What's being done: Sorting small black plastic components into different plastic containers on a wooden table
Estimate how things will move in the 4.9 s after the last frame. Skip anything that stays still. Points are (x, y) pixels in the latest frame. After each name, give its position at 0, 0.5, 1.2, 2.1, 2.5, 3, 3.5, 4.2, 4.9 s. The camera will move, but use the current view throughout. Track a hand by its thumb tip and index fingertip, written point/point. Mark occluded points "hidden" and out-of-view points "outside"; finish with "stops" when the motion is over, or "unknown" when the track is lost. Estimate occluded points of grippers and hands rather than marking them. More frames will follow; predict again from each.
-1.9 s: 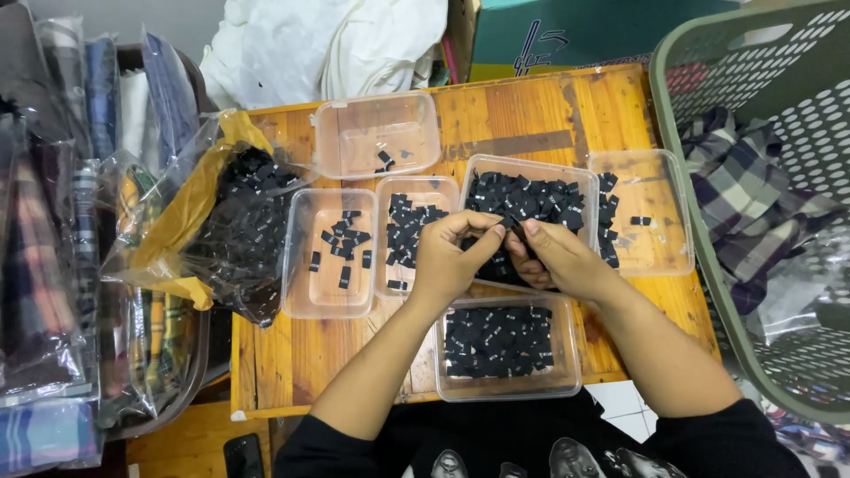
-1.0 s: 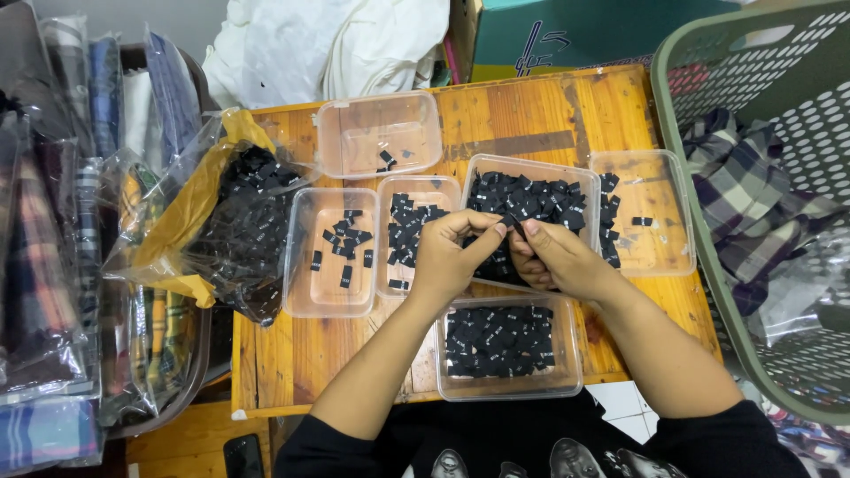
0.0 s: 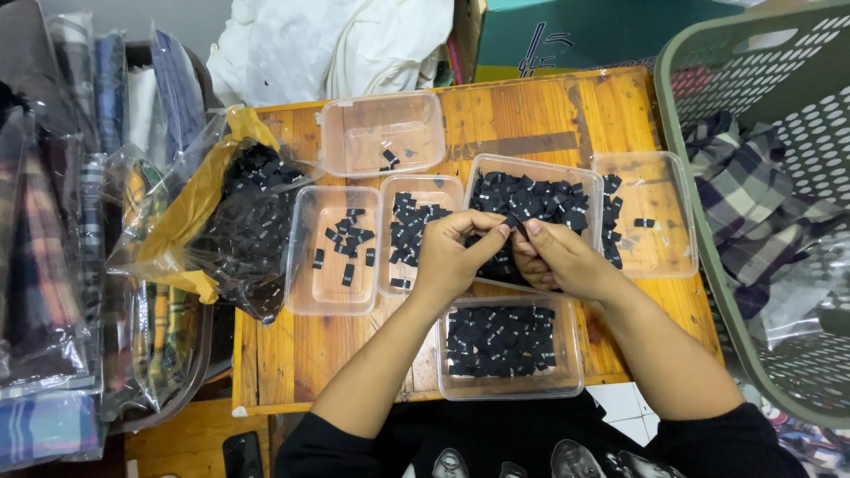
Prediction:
black thread snips: (526, 238) (527, 239) (527, 237) (528, 236) (554, 220) (554, 217) (548, 225) (545, 221) (558, 223)
small black size label: (511, 223) (511, 223) (511, 223) (512, 224) (515, 228) (515, 229) (510, 229) (349, 214) hidden
left hand: (508, 228)/(508, 225) (507, 229)/(508, 224) (505, 227)/(508, 224) (507, 227)/(507, 226) (513, 233)/(512, 232) (508, 225)/(507, 224) (497, 216)/(507, 219) (370, 213)/(369, 216) (492, 240)/(488, 232)
right hand: (528, 219)/(529, 255) (529, 218)/(529, 257) (529, 218)/(529, 257) (532, 216)/(530, 257) (526, 226)/(519, 219) (524, 229)/(525, 229) (522, 240)/(520, 236) (518, 239)/(517, 234) (529, 230)/(525, 227)

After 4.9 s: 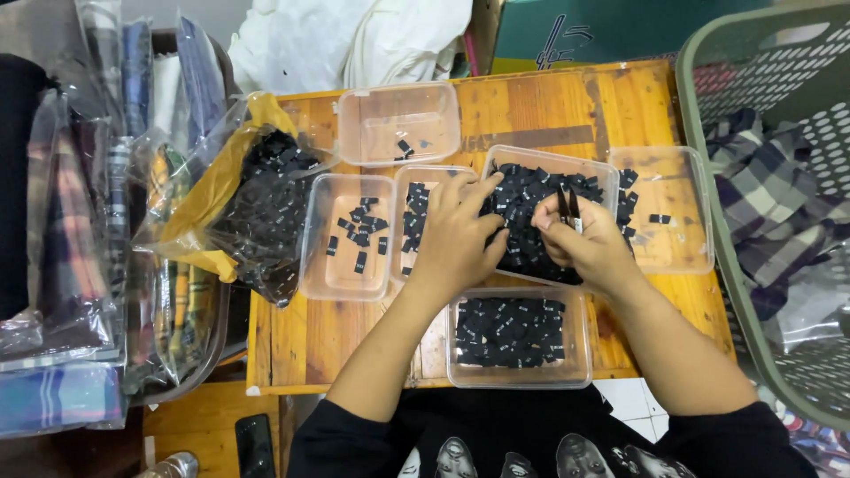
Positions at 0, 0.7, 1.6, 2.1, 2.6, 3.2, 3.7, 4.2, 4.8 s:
black thread snips: (571, 214) (573, 211) (578, 201) (572, 206) (571, 210) (575, 206) (535, 226) stops
left hand: (504, 229)/(500, 221) (506, 221)/(507, 220) (511, 212)/(513, 220) (492, 209)/(487, 222) (490, 208)/(514, 201) (519, 216)/(519, 214) (508, 207)/(511, 202) (514, 212)/(514, 207) (515, 215)/(516, 207)
right hand: (541, 220)/(538, 217) (538, 217)/(534, 209) (549, 202)/(543, 203) (541, 213)/(537, 210) (537, 215)/(535, 212) (543, 209)/(537, 209) (542, 215)/(522, 249) (543, 212)/(525, 249) (538, 212)/(532, 251)

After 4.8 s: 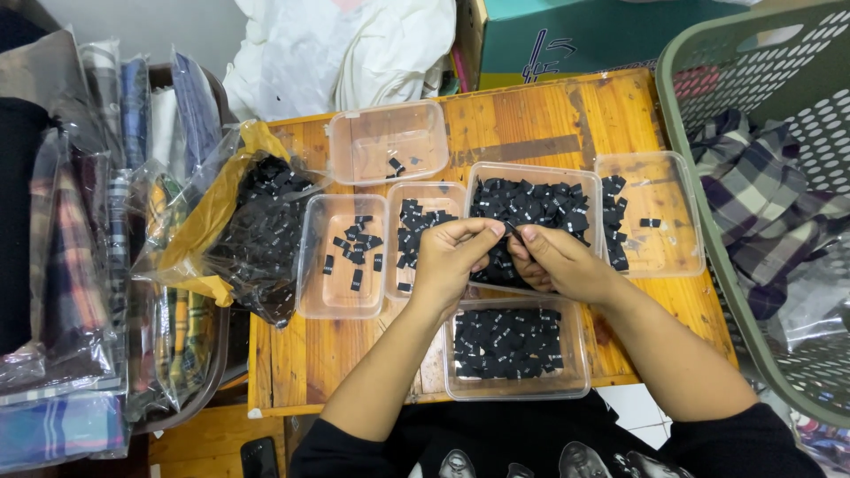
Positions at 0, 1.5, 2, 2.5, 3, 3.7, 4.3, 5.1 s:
black thread snips: (519, 238) (520, 240) (521, 240) (537, 226) (554, 227) (556, 220) (555, 221) (531, 236)
left hand: (501, 227)/(502, 220) (507, 230)/(506, 222) (505, 233)/(505, 221) (508, 229)/(507, 220) (514, 234)/(511, 225) (517, 242)/(514, 231) (511, 245)/(511, 238) (508, 230)/(509, 220)
right hand: (525, 223)/(521, 262) (523, 226)/(524, 264) (523, 225)/(524, 263) (544, 215)/(520, 241) (514, 243)/(513, 237) (527, 227)/(522, 229) (524, 234)/(520, 233) (535, 220)/(524, 255)

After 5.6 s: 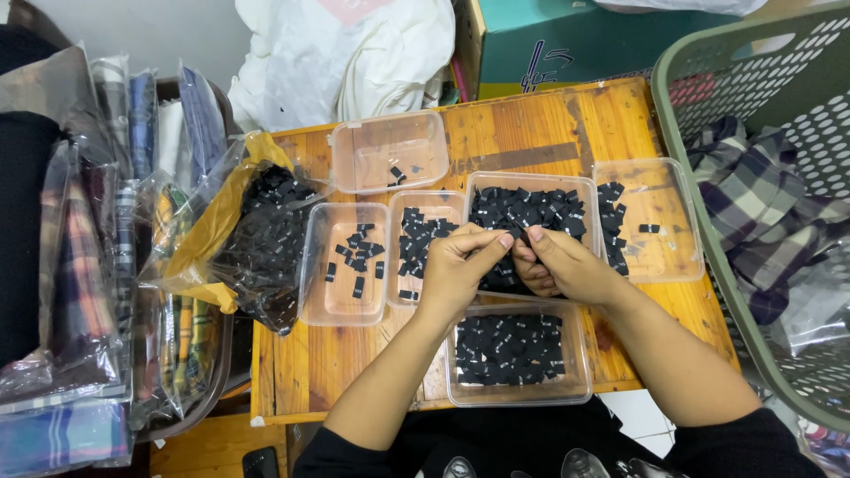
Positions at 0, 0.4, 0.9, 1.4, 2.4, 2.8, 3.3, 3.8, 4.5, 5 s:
black thread snips: (527, 240) (527, 240) (538, 236) (558, 236) (563, 236) (551, 239) (556, 233) (558, 233) (564, 225) (558, 226)
small black size label: (514, 234) (515, 233) (504, 233) (431, 224) hidden hidden hidden hidden hidden hidden
small black size label: hidden hidden hidden hidden (498, 247) (509, 253) (510, 251) (511, 247) (520, 247) (520, 247)
left hand: (510, 240)/(510, 228) (512, 239)/(511, 230) (497, 238)/(502, 228) (431, 228)/(427, 227) (501, 255)/(484, 194) (501, 259)/(485, 189) (499, 264)/(484, 196) (528, 258)/(521, 230) (514, 251)/(519, 245) (519, 254)/(524, 250)
right hand: (533, 224)/(529, 260) (531, 223)/(529, 259) (546, 213)/(530, 250) (567, 208)/(540, 249) (520, 247)/(517, 232) (513, 248)/(511, 241) (517, 230)/(509, 228) (512, 239)/(509, 239) (533, 226)/(526, 226) (523, 233)/(520, 229)

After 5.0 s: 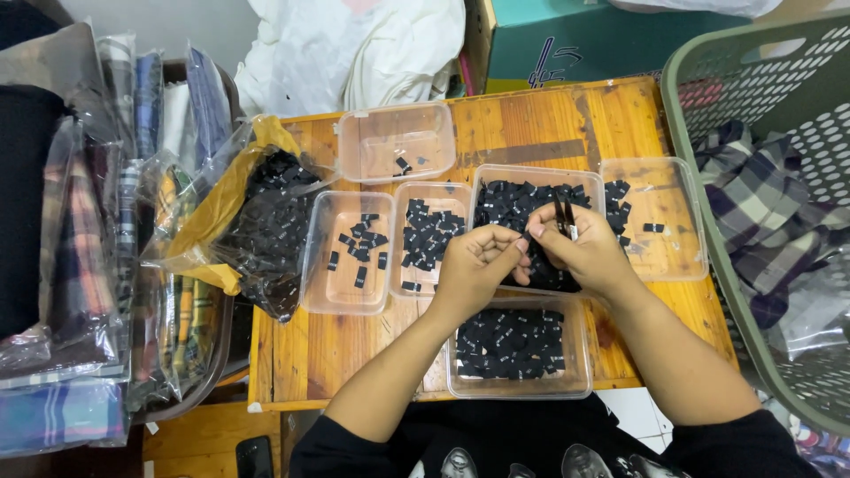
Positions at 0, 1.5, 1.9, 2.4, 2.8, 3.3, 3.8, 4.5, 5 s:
black thread snips: (566, 219) (537, 243) stops
left hand: (527, 246)/(532, 242) (511, 232)/(519, 231) (512, 233)/(520, 234) (513, 233)/(519, 232) (511, 235)/(518, 231) (511, 235)/(518, 232) (515, 237)/(521, 234) stops
right hand: (531, 225)/(527, 221) (536, 217)/(533, 264) (535, 218)/(539, 264) stops

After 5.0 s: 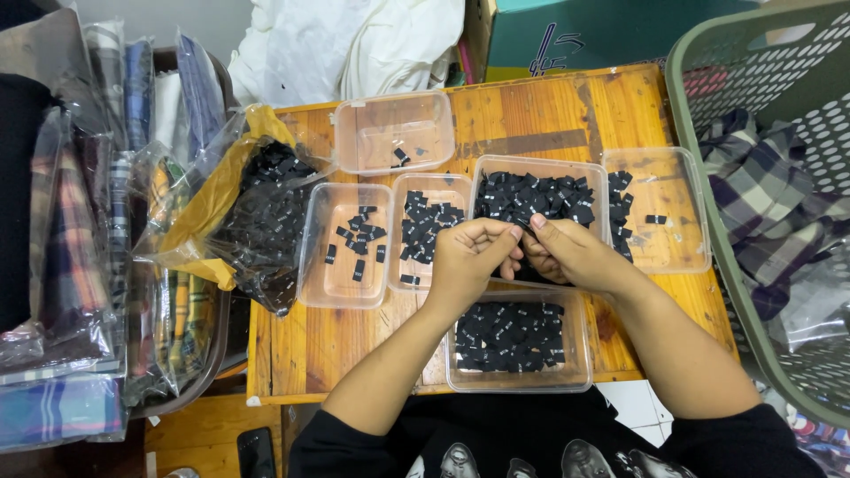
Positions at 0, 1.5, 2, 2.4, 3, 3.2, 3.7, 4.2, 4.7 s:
black thread snips: (535, 238) (536, 237) (535, 237) (535, 237) (535, 237) (536, 237) (565, 211) stops
right hand: (530, 211)/(544, 254) (531, 211)/(546, 254) (532, 212)/(544, 255) (530, 210)/(545, 253) (530, 211)/(545, 252) (530, 211)/(544, 254) (531, 218)/(524, 203) (533, 217)/(529, 211) (539, 215)/(535, 211)

